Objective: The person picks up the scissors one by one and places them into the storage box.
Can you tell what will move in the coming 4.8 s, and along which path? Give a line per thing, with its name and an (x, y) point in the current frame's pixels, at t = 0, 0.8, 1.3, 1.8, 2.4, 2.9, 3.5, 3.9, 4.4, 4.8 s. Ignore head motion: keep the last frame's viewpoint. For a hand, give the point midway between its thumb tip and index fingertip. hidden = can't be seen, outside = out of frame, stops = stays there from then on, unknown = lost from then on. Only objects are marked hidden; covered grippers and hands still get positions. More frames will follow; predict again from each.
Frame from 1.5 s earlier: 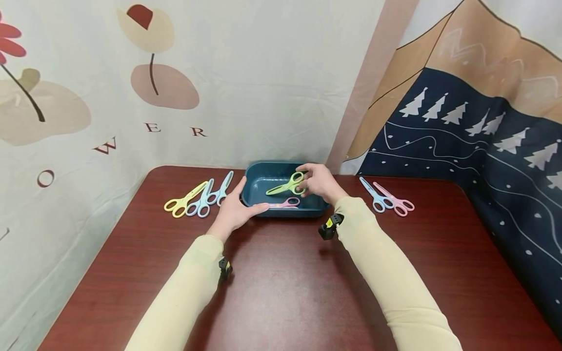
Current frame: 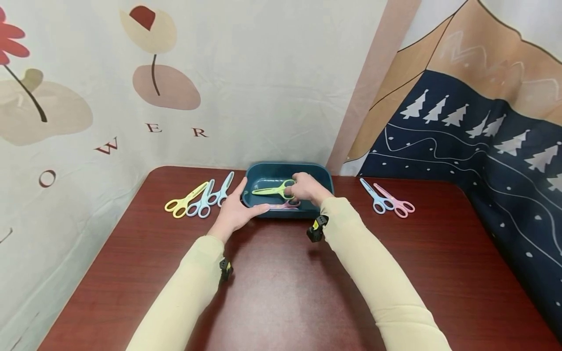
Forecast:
right hand: (281, 184) (282, 186) (293, 180) (309, 173) (327, 171) (342, 175) (360, 184) (370, 189) (376, 194) (376, 200)

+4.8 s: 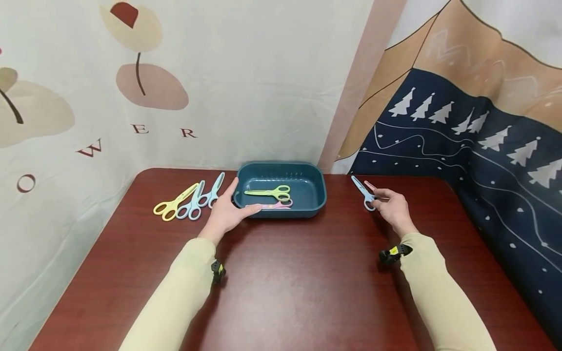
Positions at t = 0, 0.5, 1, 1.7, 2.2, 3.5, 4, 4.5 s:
light blue scissors: (365, 193) (365, 194) (365, 195) (362, 195) (362, 195) (362, 190) (361, 186) (359, 183)
right hand: (367, 197) (362, 202) (362, 205) (360, 204) (360, 202) (361, 193) (360, 188) (358, 185)

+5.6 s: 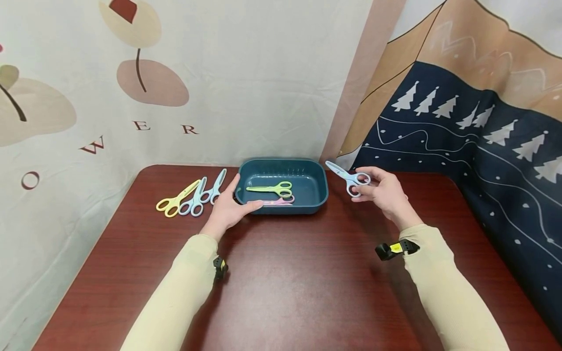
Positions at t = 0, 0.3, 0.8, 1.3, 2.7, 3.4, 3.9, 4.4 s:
light blue scissors: (347, 177) (344, 179) (336, 179) (328, 180) (314, 176) (306, 172) (302, 170) (298, 169)
right hand: (348, 180) (344, 181) (336, 181) (331, 181) (317, 174) (309, 170) (303, 168) (298, 166)

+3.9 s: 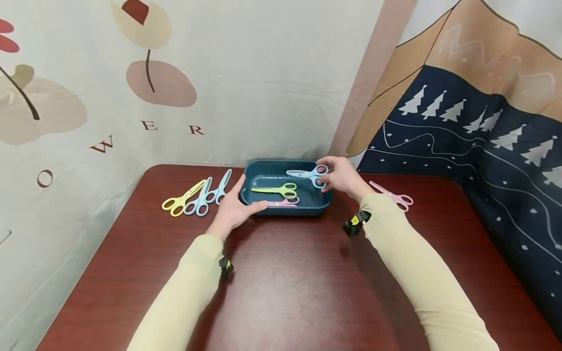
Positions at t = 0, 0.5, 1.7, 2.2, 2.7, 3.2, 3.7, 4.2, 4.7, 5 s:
light blue scissors: (309, 175) (305, 173) (289, 176) (284, 174) (280, 178) stops
right hand: (310, 172) (305, 170) (290, 167) (287, 166) (285, 172) (285, 174) (289, 172) (296, 170) (305, 169) (313, 168)

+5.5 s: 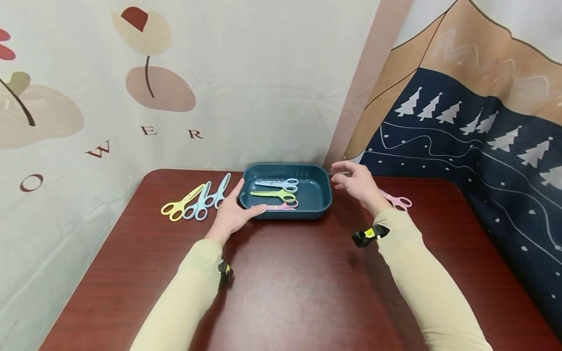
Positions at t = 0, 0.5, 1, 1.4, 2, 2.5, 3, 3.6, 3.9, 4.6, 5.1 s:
right hand: (326, 172) (339, 178) (353, 182) (364, 184) (376, 188) (386, 191) (393, 196) (396, 201) stops

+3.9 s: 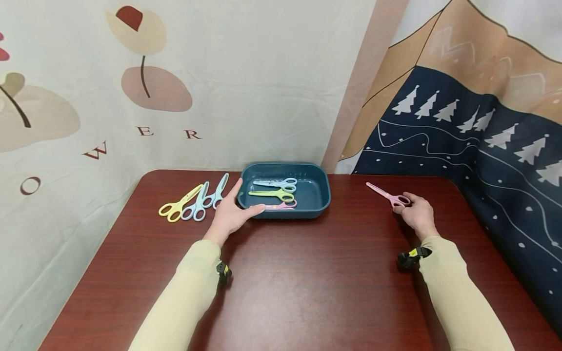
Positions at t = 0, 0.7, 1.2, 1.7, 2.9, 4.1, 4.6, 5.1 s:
pink scissors: (389, 197) (389, 197) (388, 198) (388, 199) (381, 191) (363, 181) (356, 181) (343, 179)
right hand: (393, 201) (392, 203) (393, 203) (393, 202) (386, 189) (371, 180) (366, 178) (357, 176)

